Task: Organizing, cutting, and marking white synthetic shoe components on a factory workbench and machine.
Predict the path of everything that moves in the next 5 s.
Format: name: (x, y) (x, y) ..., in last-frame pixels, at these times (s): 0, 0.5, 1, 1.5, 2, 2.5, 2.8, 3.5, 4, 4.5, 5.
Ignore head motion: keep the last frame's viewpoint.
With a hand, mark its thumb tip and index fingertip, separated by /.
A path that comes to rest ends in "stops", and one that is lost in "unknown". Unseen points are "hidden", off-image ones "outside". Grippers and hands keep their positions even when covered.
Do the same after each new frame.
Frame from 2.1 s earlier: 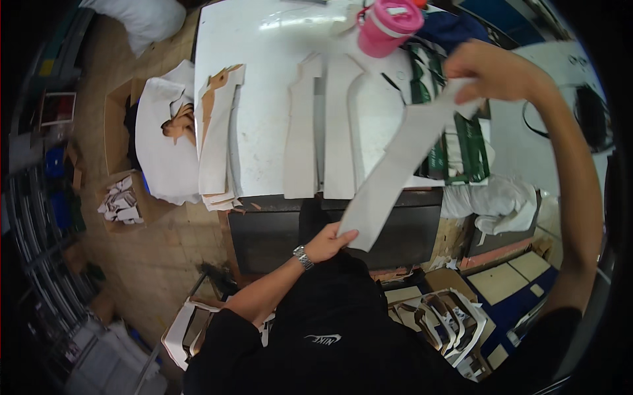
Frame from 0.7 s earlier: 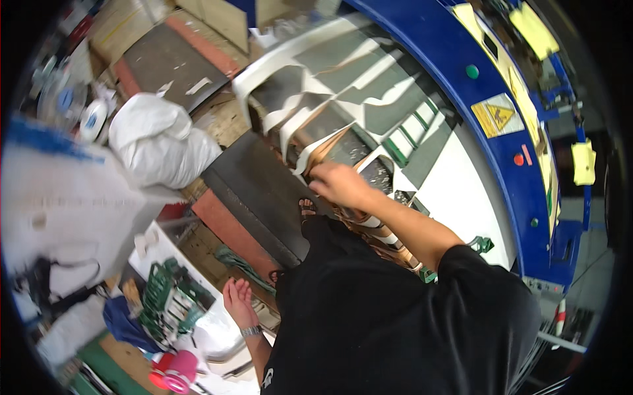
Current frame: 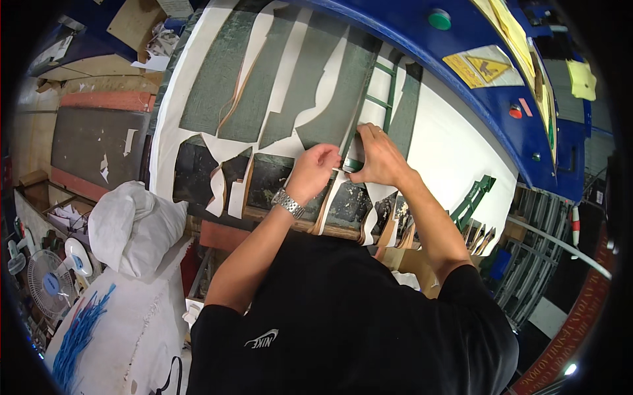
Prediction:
long curved green cutting die: (376, 105) (380, 110) (378, 114) (379, 113) (388, 112) (386, 113) (386, 114) (397, 116) (412, 122) (412, 110) (412, 110)
long curved white shoe piece: (373, 113) (373, 113) (373, 113) (373, 113) (373, 113) (373, 113) (368, 119) (362, 120) (288, 168) (282, 176) (280, 179)
left hand: (336, 152)/(338, 150) (336, 161)/(338, 159) (336, 165)/(338, 163) (330, 162)/(335, 163) (344, 157)/(344, 152) (360, 113)/(352, 123) (360, 119)/(347, 132) (355, 152)/(344, 161) (265, 211)/(252, 216) (236, 222)/(232, 210) (243, 220)/(234, 191)
right hand: (355, 174)/(360, 129) (352, 177)/(363, 135) (354, 182)/(363, 139) (354, 180)/(366, 140) (369, 184)/(378, 137) (370, 189)/(375, 139) (370, 189)/(376, 136) (390, 186)/(395, 132) (414, 196)/(410, 154) (350, 125)/(354, 102) (361, 160)/(366, 149)

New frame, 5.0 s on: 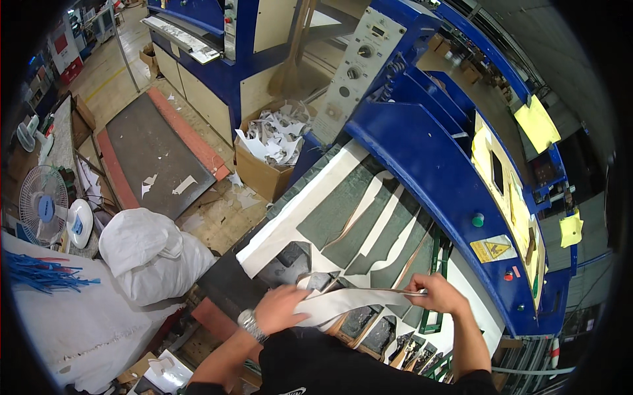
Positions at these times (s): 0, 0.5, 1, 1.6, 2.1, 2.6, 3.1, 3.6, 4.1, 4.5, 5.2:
long curved green cutting die: (437, 276) (437, 276) (437, 276) (437, 276) (437, 276) (437, 276) (437, 276) (437, 276) (437, 276) (437, 276) (400, 269)
green cutting die with pointed notched end: (436, 364) (436, 364) (436, 364) (436, 364) (436, 364) (436, 364) (436, 364) (436, 364) (436, 364) (436, 364) (449, 349)
long curved white shoe piece: (354, 299) (386, 351) outside outside outside outside outside outside hidden hidden hidden
left hand: (309, 318)/(311, 294) (383, 352)/(393, 343) (349, 390)/(353, 379) outside outside outside outside outside (312, 391)/(313, 387) (379, 338)/(373, 336) (391, 266)/(382, 264)
right hand: (410, 300)/(416, 294) (434, 366)/(437, 360) outside unknown

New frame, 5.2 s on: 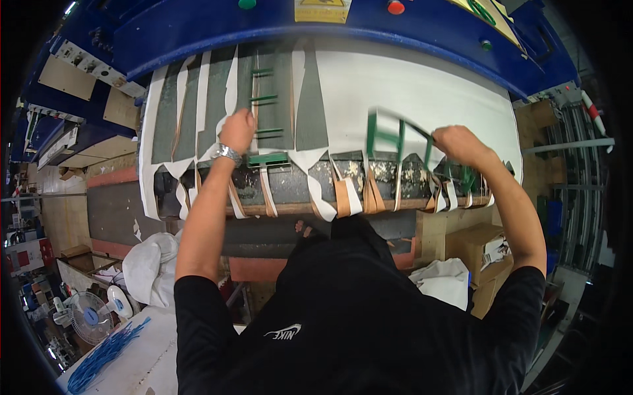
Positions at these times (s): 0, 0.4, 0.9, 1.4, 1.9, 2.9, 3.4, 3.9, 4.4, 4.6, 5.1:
long curved green cutting die: (266, 107) (254, 113) (254, 113) (254, 113) (254, 113) (254, 113) (254, 113) (256, 103) (305, 155) (387, 149) (422, 112)
green cutting die with pointed notched end: (420, 146) (382, 122) (349, 87) (350, 86) (356, 80) (353, 80) (345, 85) stops
left hand: (252, 113)/(248, 118) (280, 145)/(274, 136) (336, 163)/(326, 149) (333, 160)/(329, 151) (334, 158)/(331, 149) (335, 160)/(331, 151) (313, 213)/(306, 201) (274, 257)/(266, 249) (266, 240)/(261, 230) (282, 226)/(279, 215) (341, 204)/(337, 196)
right hand: (436, 143)/(441, 143) (389, 103)/(399, 116) (355, 59)/(363, 71) (356, 67)/(363, 65) (359, 61)/(362, 51) (358, 63)/(361, 53) (254, 130)/(263, 98) (264, 148)/(255, 109) (363, 217)/(316, 177) (413, 216)/(390, 168) (421, 153)/(415, 122)

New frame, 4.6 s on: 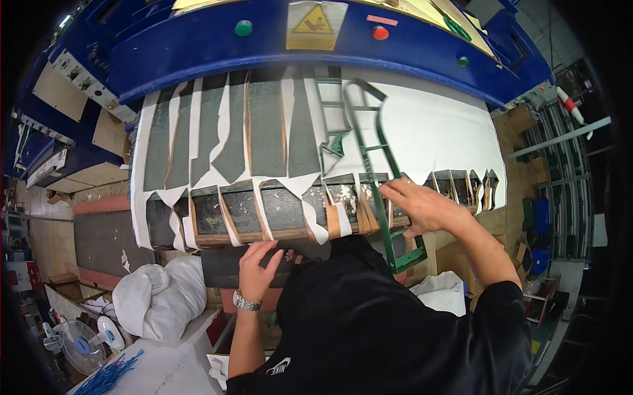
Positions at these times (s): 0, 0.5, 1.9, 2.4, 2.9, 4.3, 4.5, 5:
long curved green cutting die: (379, 170) (406, 133) (383, 122) (364, 117) stops
left hand: (280, 252)/(276, 242) (337, 227)/(332, 220) (371, 193)/(357, 177) (368, 176)/(354, 166) (365, 177)/(353, 167) (370, 173)/(361, 163) (368, 172)/(359, 164) (366, 181)/(356, 172)
right hand: (407, 231)/(383, 188) (409, 172)/(401, 143) (389, 103)/(393, 110) (372, 94)/(373, 101) (370, 93)/(373, 101) (373, 83)/(373, 76) (370, 86)/(370, 80) (370, 92)/(371, 86)

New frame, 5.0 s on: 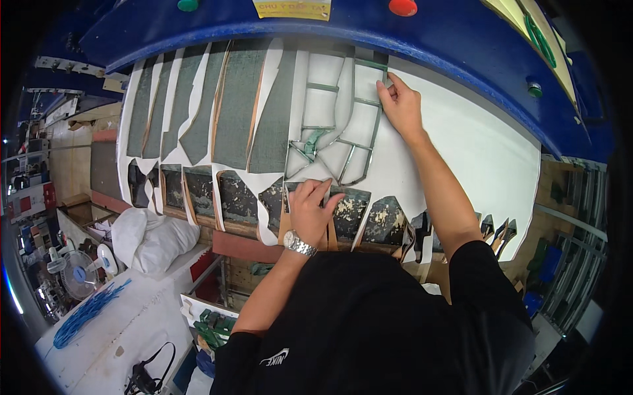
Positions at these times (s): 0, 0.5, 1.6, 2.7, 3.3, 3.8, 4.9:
long curved green cutting die: (364, 117) (363, 130) hidden (355, 120) (351, 118) (365, 115) (468, 194)
long curved white shoe piece: hidden hidden hidden (352, 127) (352, 127) (352, 127) (420, 94)
left hand: (338, 197)/(328, 184) (316, 227)/(313, 216) (320, 205)/(315, 192) (320, 198)/(316, 193) (323, 203)/(322, 198) (323, 197)/(325, 192) (398, 90)/(411, 82)
right hand: (381, 86)/(388, 77) (533, 174)/(521, 168) (397, 230)/(408, 217) (326, 173)/(344, 144) (331, 183)/(347, 161) (351, 183)/(367, 156) (411, 257)/(430, 241)

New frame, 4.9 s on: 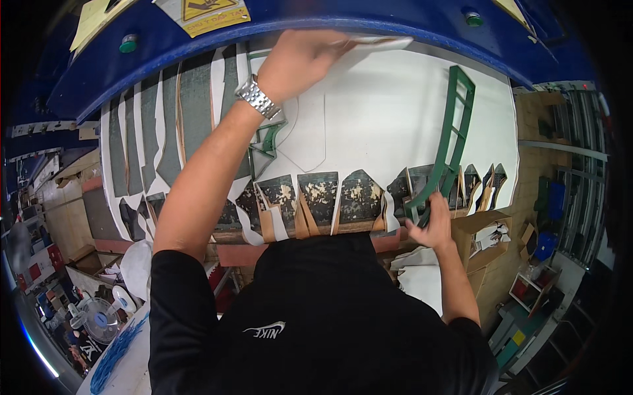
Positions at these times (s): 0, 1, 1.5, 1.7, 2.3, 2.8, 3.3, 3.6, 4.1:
long curved white shoe piece: (361, 45) (171, 189) (196, 203) (193, 221) (263, 335) (315, 331) (307, 327) (307, 327) hidden
left hand: (335, 49)/(347, 36) (153, 267)/(149, 256) (222, 274)/(218, 269) (230, 287)/(227, 282) (328, 318)/(328, 317) (325, 308)/(327, 307) (323, 306)/(321, 295) (327, 312)/(326, 305) (257, 225)/(242, 216)
right hand: (409, 222)/(424, 201) (202, 99)/(203, 88) (156, 124)/(157, 111) (131, 143)/(134, 135) (212, 361)/(209, 359) (313, 360)/(311, 360) (322, 344)/(318, 345) (271, 286)/(265, 279) (254, 150)/(292, 99)

